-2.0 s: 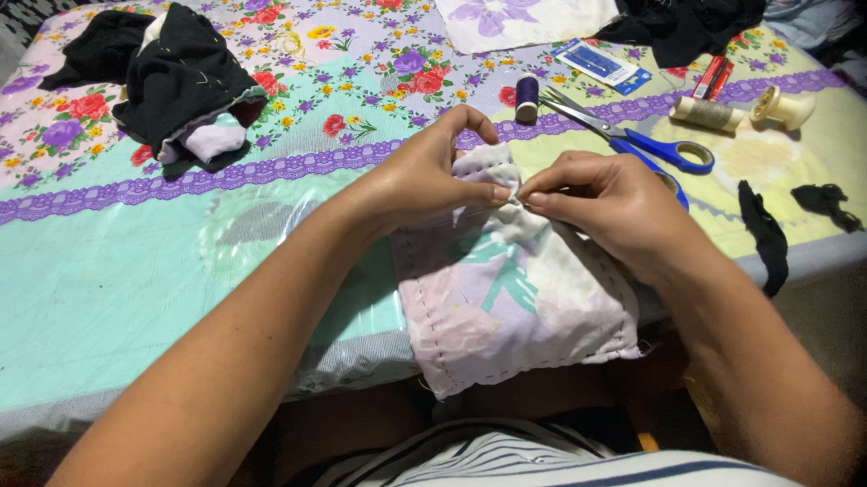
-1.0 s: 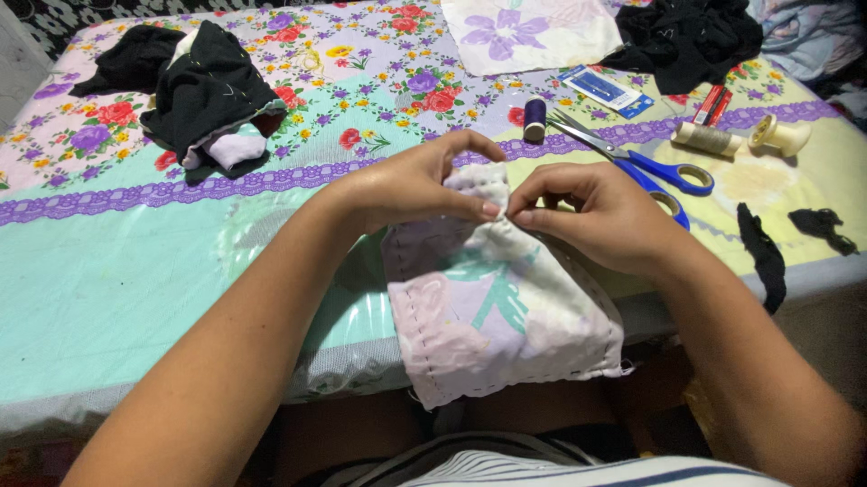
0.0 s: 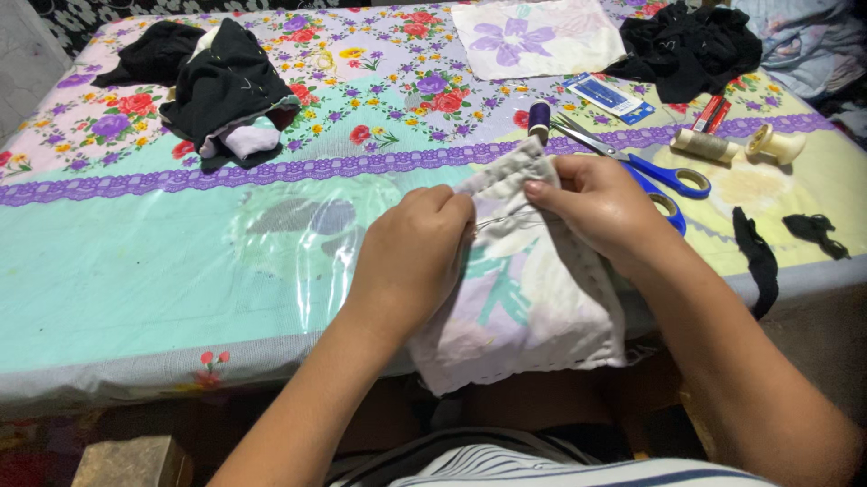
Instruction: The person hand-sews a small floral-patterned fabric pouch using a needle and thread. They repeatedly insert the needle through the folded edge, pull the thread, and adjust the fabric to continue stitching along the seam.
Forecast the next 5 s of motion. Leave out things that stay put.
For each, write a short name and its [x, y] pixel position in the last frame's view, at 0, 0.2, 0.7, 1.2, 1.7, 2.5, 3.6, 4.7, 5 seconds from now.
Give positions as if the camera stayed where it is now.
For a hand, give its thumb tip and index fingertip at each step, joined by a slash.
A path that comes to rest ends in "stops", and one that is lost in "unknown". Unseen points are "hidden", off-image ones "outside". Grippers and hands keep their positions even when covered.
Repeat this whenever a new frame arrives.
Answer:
floral fabric pouch: [518, 277] [532, 263] [538, 263] [518, 295] [542, 282] [532, 283] [519, 293] [532, 287] [534, 285]
sewing needle with dark thread: [477, 226] [410, 227] [268, 239] [454, 221] [642, 129] [541, 191] [529, 219] [536, 209] [537, 207]
left hand: [464, 226]/[457, 222] [403, 229]/[399, 223] [264, 240]/[258, 241] [435, 228]/[427, 227] [491, 180]/[464, 156] [507, 205]/[491, 160] [503, 223]/[489, 168] [513, 214]/[505, 165] [513, 210]/[501, 161]
right hand: [529, 187]/[524, 193] [559, 170]/[557, 173] [562, 177]/[564, 182] [483, 244]/[476, 223] [653, 130]/[650, 135] [568, 188]/[557, 185] [553, 218]/[543, 211] [560, 204]/[549, 203] [561, 203]/[549, 201]

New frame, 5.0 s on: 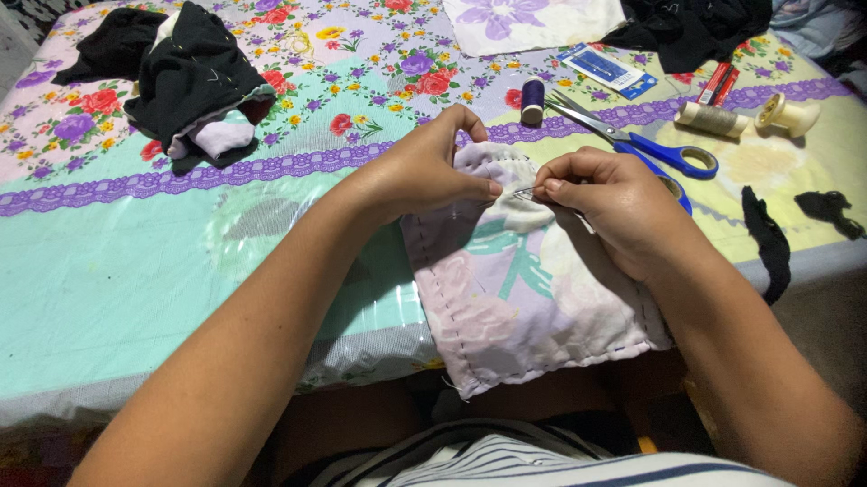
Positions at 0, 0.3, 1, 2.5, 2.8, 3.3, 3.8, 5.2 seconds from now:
floral fabric pouch: [523, 271] [523, 271] [523, 279] [512, 261] [522, 249] [517, 248] [513, 259] [516, 272]
sewing needle with dark thread: [524, 189] [526, 190] [520, 198] [461, 200] [365, 201] [198, 154] [398, 190] [423, 194]
left hand: [498, 194]/[485, 142] [499, 197]/[478, 144] [506, 201]/[492, 152] [453, 194]/[445, 197] [357, 207]/[356, 201] [193, 140]/[213, 168] [390, 185]/[386, 189] [424, 194]/[407, 203]
right hand: [548, 184]/[537, 183] [552, 184]/[538, 184] [546, 198]/[530, 195] [523, 151]/[508, 139] [547, 146]/[538, 137] [537, 152]/[534, 142] [541, 150]/[553, 128] [498, 193]/[507, 193]

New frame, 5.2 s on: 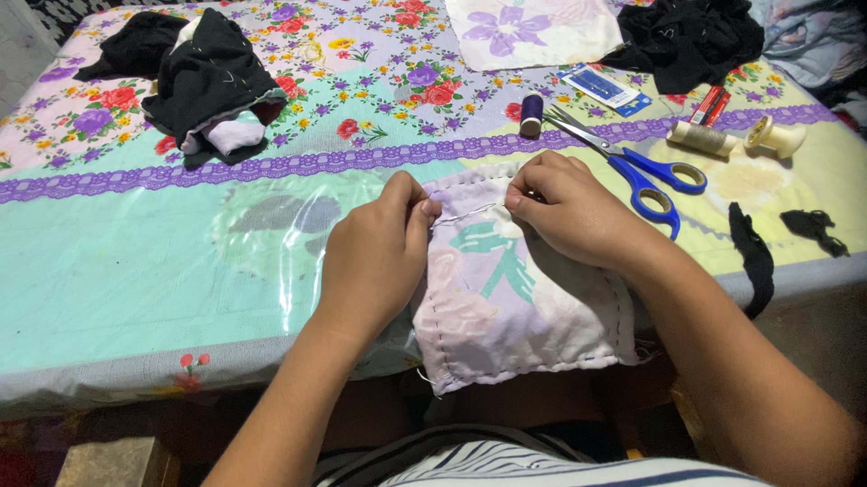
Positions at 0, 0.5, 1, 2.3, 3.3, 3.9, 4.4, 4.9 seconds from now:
sewing needle with dark thread: [433, 203] [436, 203] [445, 210] [310, 183] [598, 142] [618, 101] [639, 70] [520, 160]
left hand: [435, 203]/[418, 210] [437, 200]/[423, 205] [440, 234]/[431, 225] [308, 185]/[308, 193] [434, 171]/[430, 136] [471, 195]/[450, 188] [507, 187]/[520, 215] [429, 207]/[426, 228]
right hand: [506, 204]/[515, 205] [505, 202]/[508, 205] [511, 198]/[525, 185] [513, 208]/[512, 197] [602, 145]/[599, 157] [609, 100]/[608, 119] [609, 88]/[600, 104] [511, 181]/[510, 183]

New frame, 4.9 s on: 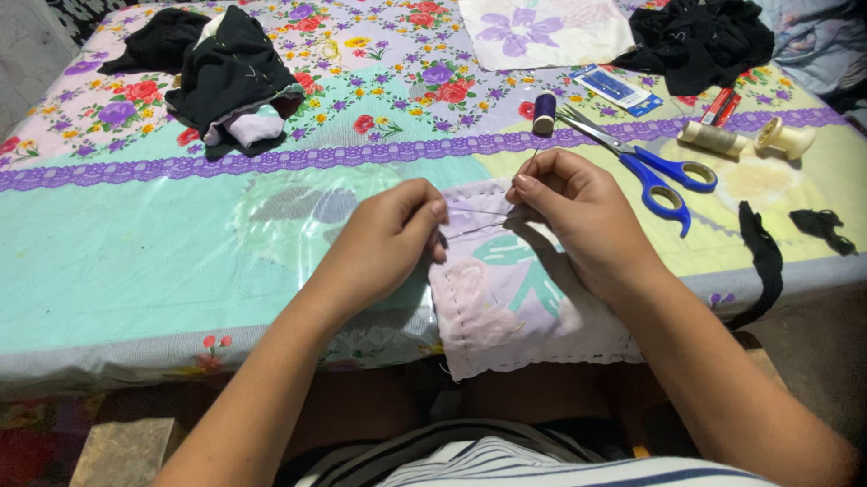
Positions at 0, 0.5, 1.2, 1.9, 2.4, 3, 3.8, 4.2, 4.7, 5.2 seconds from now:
floral fabric pouch: [526, 281] [526, 281] [537, 288] [527, 295] [527, 301] [541, 291] [518, 299] [521, 296] [528, 304] [535, 294]
sewing needle with dark thread: [531, 161] [579, 144] [612, 141] [528, 192] [477, 243] hidden hidden [500, 226] [481, 241] hidden
left hand: [440, 206]/[438, 227] [439, 178]/[434, 159] [465, 242]/[453, 162] [457, 236]/[446, 205] [461, 247]/[445, 164] [440, 247]/[419, 179] [441, 243]/[415, 235] [444, 262]/[397, 218] [486, 238]/[450, 190] [467, 261]/[429, 199]
right hand: [522, 182]/[521, 184] [585, 150]/[574, 163] [618, 152]/[606, 153] [539, 205]/[529, 203] [487, 248]/[497, 243] [526, 183]/[527, 191] [495, 255]/[508, 248] [496, 254]/[498, 250] [490, 253]/[498, 253] [537, 224]/[570, 212]

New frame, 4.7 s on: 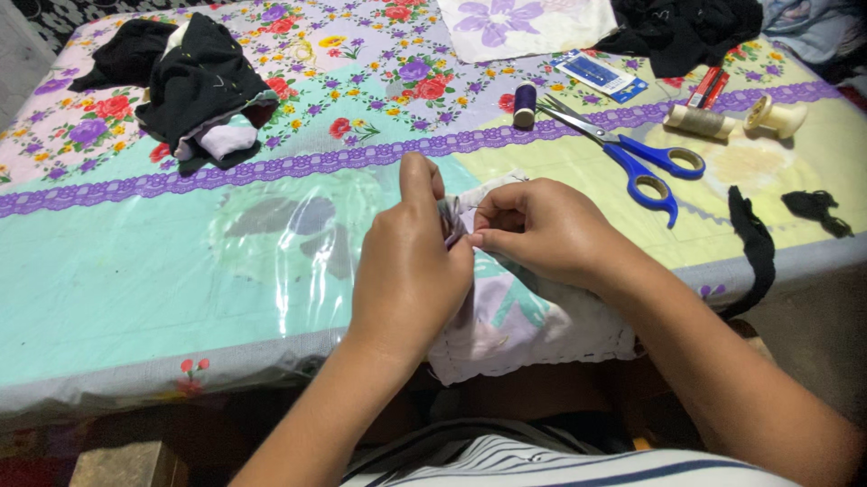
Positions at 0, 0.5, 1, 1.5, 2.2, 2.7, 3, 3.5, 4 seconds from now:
floral fabric pouch: [515, 295] [523, 285] [526, 288] [527, 275] [531, 266] [513, 283] [523, 285] [520, 293] [515, 293]
sewing needle with dark thread: [469, 233] hidden hidden hidden [565, 160] [506, 202] [526, 192] [510, 226] [504, 226]
left hand: [471, 229]/[430, 182] [452, 254]/[411, 192] [457, 258]/[418, 207] [434, 227]/[416, 176] [434, 181]/[431, 168] [468, 201]/[457, 178] [488, 226]/[491, 158] [483, 233]/[484, 169] [486, 231]/[483, 167]
right hand: [477, 244]/[486, 244] [525, 212]/[559, 198] [535, 212]/[560, 208] [547, 188]/[574, 163] [573, 157]/[565, 166] [523, 203]/[520, 205] [541, 194]/[533, 193] [527, 223]/[520, 219] [521, 232]/[512, 216]

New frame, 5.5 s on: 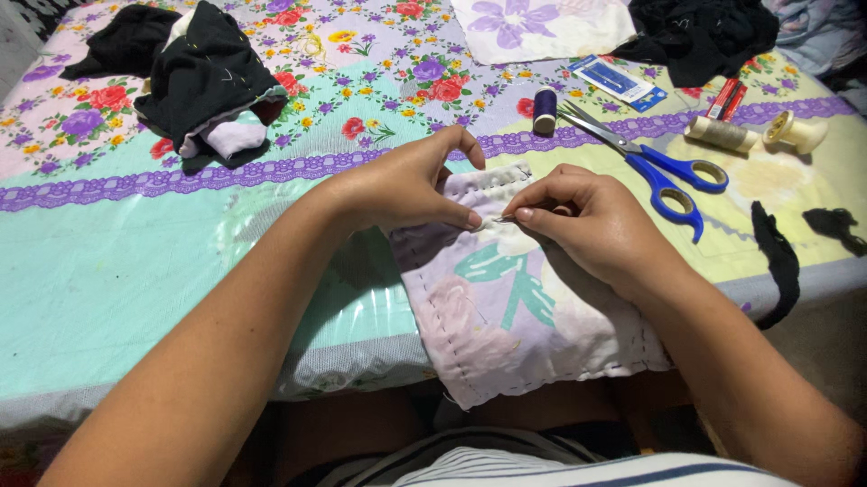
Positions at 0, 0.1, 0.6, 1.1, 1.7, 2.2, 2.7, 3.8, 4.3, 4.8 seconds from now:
floral fabric pouch: [515, 289] [515, 289] [519, 287] [521, 289] [522, 287] [508, 290] [498, 280] [494, 268] [498, 273] [504, 283]
sewing needle with dark thread: [499, 219] [499, 218] [503, 215] [511, 207] [505, 211] [472, 215] [380, 216] [193, 195] [244, 190] [244, 190]
left hand: [476, 228]/[479, 168] [474, 227]/[480, 168] [488, 223]/[491, 162] [485, 216]/[483, 161] [490, 211]/[489, 159] [460, 229]/[450, 221] [378, 245]/[372, 236] [222, 187]/[214, 203] [389, 186]/[380, 172] [426, 248]/[407, 230]
right hand: [520, 221]/[511, 218] [519, 219]/[511, 220] [527, 211]/[515, 212] [539, 205]/[519, 204] [526, 214]/[514, 209] [508, 196]/[493, 188] [531, 193]/[520, 167] [518, 196]/[516, 179] [490, 201]/[492, 190] [487, 206]/[495, 204]

